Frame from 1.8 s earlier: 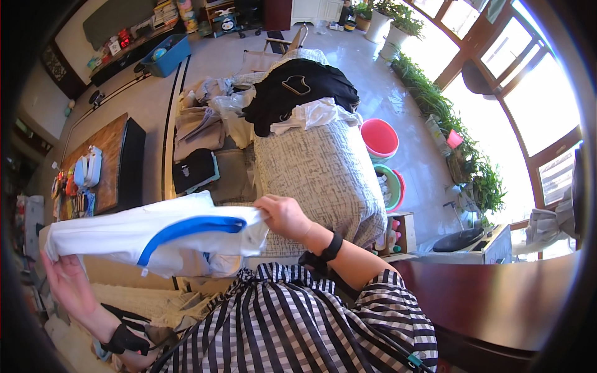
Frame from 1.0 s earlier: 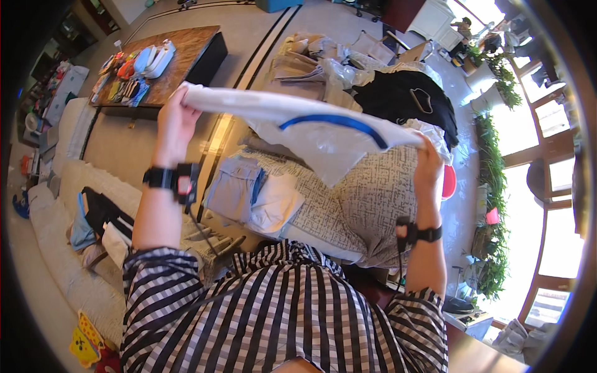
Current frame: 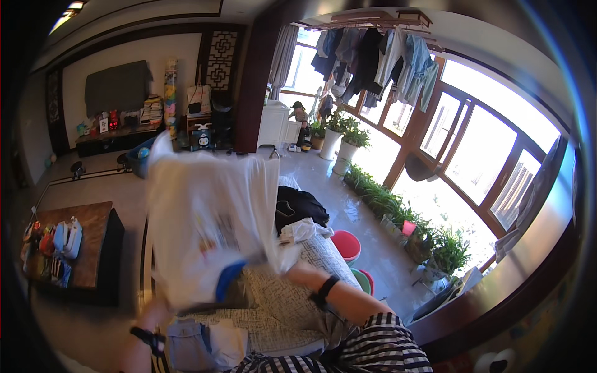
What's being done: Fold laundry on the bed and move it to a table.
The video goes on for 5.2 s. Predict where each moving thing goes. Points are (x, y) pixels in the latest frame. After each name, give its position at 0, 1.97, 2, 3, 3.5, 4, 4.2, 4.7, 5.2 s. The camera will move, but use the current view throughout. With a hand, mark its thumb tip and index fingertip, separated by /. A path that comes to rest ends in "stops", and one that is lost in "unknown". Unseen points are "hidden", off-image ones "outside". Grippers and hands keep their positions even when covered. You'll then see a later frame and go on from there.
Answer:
white printed T-shirt with blue collar: (213, 224) (230, 338) (230, 338) (230, 339) (236, 337) (224, 337) stops
stack of folded pants with gray pair on top: (189, 345) (189, 345) (189, 345) (189, 345) (189, 345) (191, 350) (192, 349) (183, 350) (193, 367)
left hand: (158, 300)/(156, 301) outside outside (199, 372)/(199, 372) (228, 362)/(227, 360) (195, 362)/(195, 364) (194, 359)/(197, 361) (188, 361)/(188, 360) outside
right hand: (297, 267)/(295, 267) (305, 355)/(301, 353) (306, 355)/(301, 353) (300, 364)/(303, 365) (283, 365)/(285, 364) (277, 366)/(279, 365) (262, 371)/(264, 370) (218, 361)/(221, 364) (203, 360)/(207, 356)

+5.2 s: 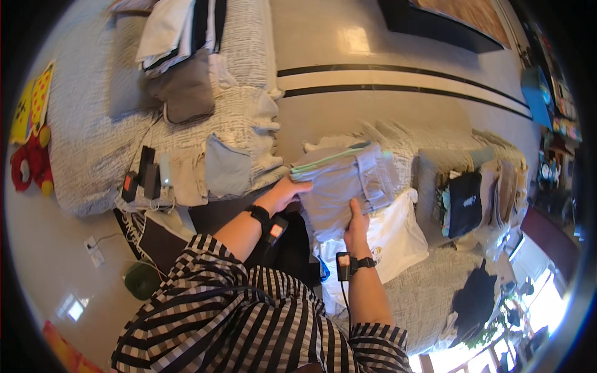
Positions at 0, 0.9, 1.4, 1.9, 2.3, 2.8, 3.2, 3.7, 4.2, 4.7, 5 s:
stack of folded pants with gray pair on top: (342, 189) (327, 247) (287, 240) (180, 201) (119, 179) (103, 155) (105, 110) outside hidden hidden hidden
left hand: (311, 184)/(306, 172) (314, 240)/(322, 229) (269, 232)/(283, 217) (165, 192)/(186, 189) (125, 185)/(144, 183) (118, 186)/(144, 180) (117, 140)/(145, 133) (162, 34)/(190, 40) outside unknown
right hand: (352, 201)/(356, 197) (357, 245)/(346, 239) (323, 237)/(314, 232) (228, 183)/(228, 192) (151, 151)/(170, 161) (136, 130)/(151, 146) (158, 82)/(170, 101) outside/(221, 1) unknown

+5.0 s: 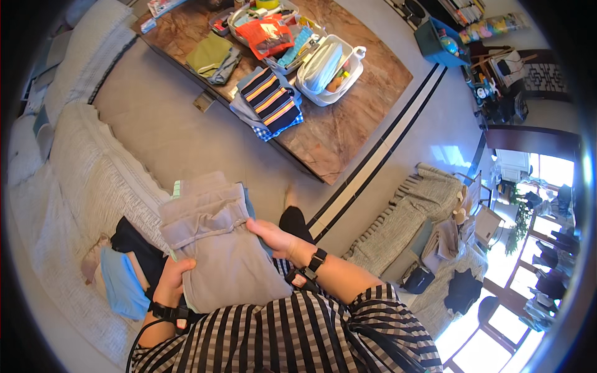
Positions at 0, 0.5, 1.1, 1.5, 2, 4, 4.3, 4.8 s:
stack of folded pants with gray pair on top: (219, 244) (226, 228) (244, 217) (246, 217) (256, 206) (309, 174) (354, 137) (350, 125)
left hand: (194, 262)/(198, 239) (204, 248)/(202, 231) (220, 235)/(217, 220) (222, 234)/(220, 219) (233, 220)/(231, 206) (298, 171)/(290, 166) (345, 130)/(339, 118) (292, 142)/(288, 126)
right hand: (244, 220)/(232, 225) (311, 170)/(319, 151) (315, 174)/(321, 154) (305, 179)/(313, 159) (309, 172)/(320, 155) (337, 172)/(320, 175) (366, 146)/(362, 142) (348, 160)/(353, 162)

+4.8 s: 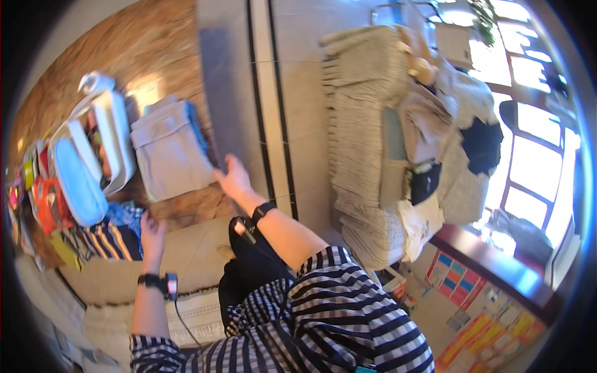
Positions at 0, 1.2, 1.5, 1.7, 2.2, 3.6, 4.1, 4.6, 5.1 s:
white printed T-shirt with blue collar: (422, 224) (422, 224) (422, 224) (422, 224) (422, 224) (422, 224) (422, 224) (413, 218) (414, 214)
left hand: (163, 223)/(148, 212) (193, 296)/(187, 289) (234, 285)/(226, 278) (262, 285)/(253, 277) (312, 252)/(305, 243) (391, 266)/(387, 265) (404, 256)/(399, 255) (402, 255)/(396, 254) (401, 252)/(401, 253)
right hand: (217, 170)/(228, 158) (350, 300)/(347, 298) (363, 291)/(360, 291) (379, 277)/(377, 276) (396, 282)/(392, 281) (421, 252)/(419, 250) (422, 255)/(420, 252) (423, 234)/(422, 232) (408, 227)/(408, 217)

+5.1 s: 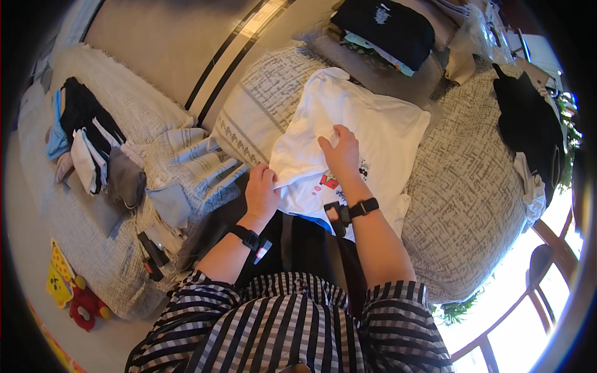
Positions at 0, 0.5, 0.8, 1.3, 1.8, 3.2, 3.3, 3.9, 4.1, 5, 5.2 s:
white printed T-shirt with blue collar: (353, 145) (340, 149) (342, 152) (340, 146) (333, 146) (328, 146) (328, 145) (330, 148) (325, 149) (333, 149) (333, 149)
left hand: (277, 184)/(273, 177) (243, 181)/(239, 182) (242, 178)/(237, 181) (245, 174)/(240, 167) (245, 179)/(241, 178) (351, 230)/(371, 207) (351, 231)/(371, 207) (359, 233)/(377, 210) (351, 238)/(368, 220) (263, 168)/(258, 155) (249, 163)/(236, 152)
right hand: (322, 139)/(337, 125) (294, 175)/(296, 171) (294, 171)/(298, 176) (289, 141)/(300, 135) (278, 125)/(279, 120) (387, 239)/(390, 233) (386, 242)/(389, 237) (376, 241)/(378, 240) (372, 235)/(383, 223) (381, 174)/(382, 169) (361, 114)/(360, 110)

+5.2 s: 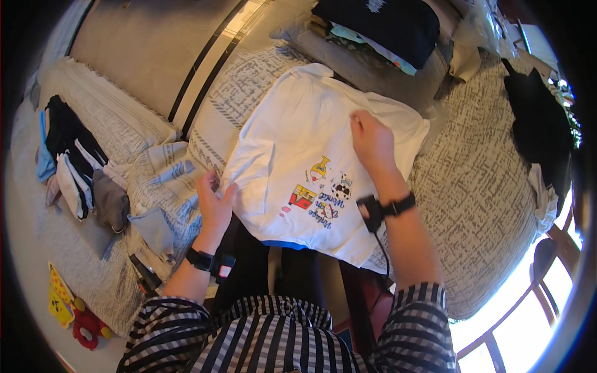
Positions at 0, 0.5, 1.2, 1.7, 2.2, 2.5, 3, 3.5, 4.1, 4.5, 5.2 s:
white printed T-shirt with blue collar: (322, 163) (324, 163) (339, 176) (343, 175) (343, 172) (345, 171) (334, 175) (341, 174) (353, 159) (367, 150) (365, 152)
left hand: (229, 186)/(214, 174) (247, 212)/(239, 205) (295, 252)/(298, 242) (375, 276)/(375, 265) (370, 254)/(369, 250) (370, 254)/(369, 251) (320, 245)/(318, 242) (321, 150)/(319, 145) (354, 85)/(353, 79) (375, 62)/(374, 52) (363, 63)/(367, 60)
right hand: (354, 122)/(353, 118) (323, 59)/(319, 57) (380, 106)/(374, 97) (429, 139)/(434, 142) (424, 128)/(431, 130) (421, 136)/(424, 143) (373, 109)/(374, 114) (409, 129)/(413, 130) (404, 124)/(405, 120) (424, 106)/(426, 103) (426, 109)/(425, 106)

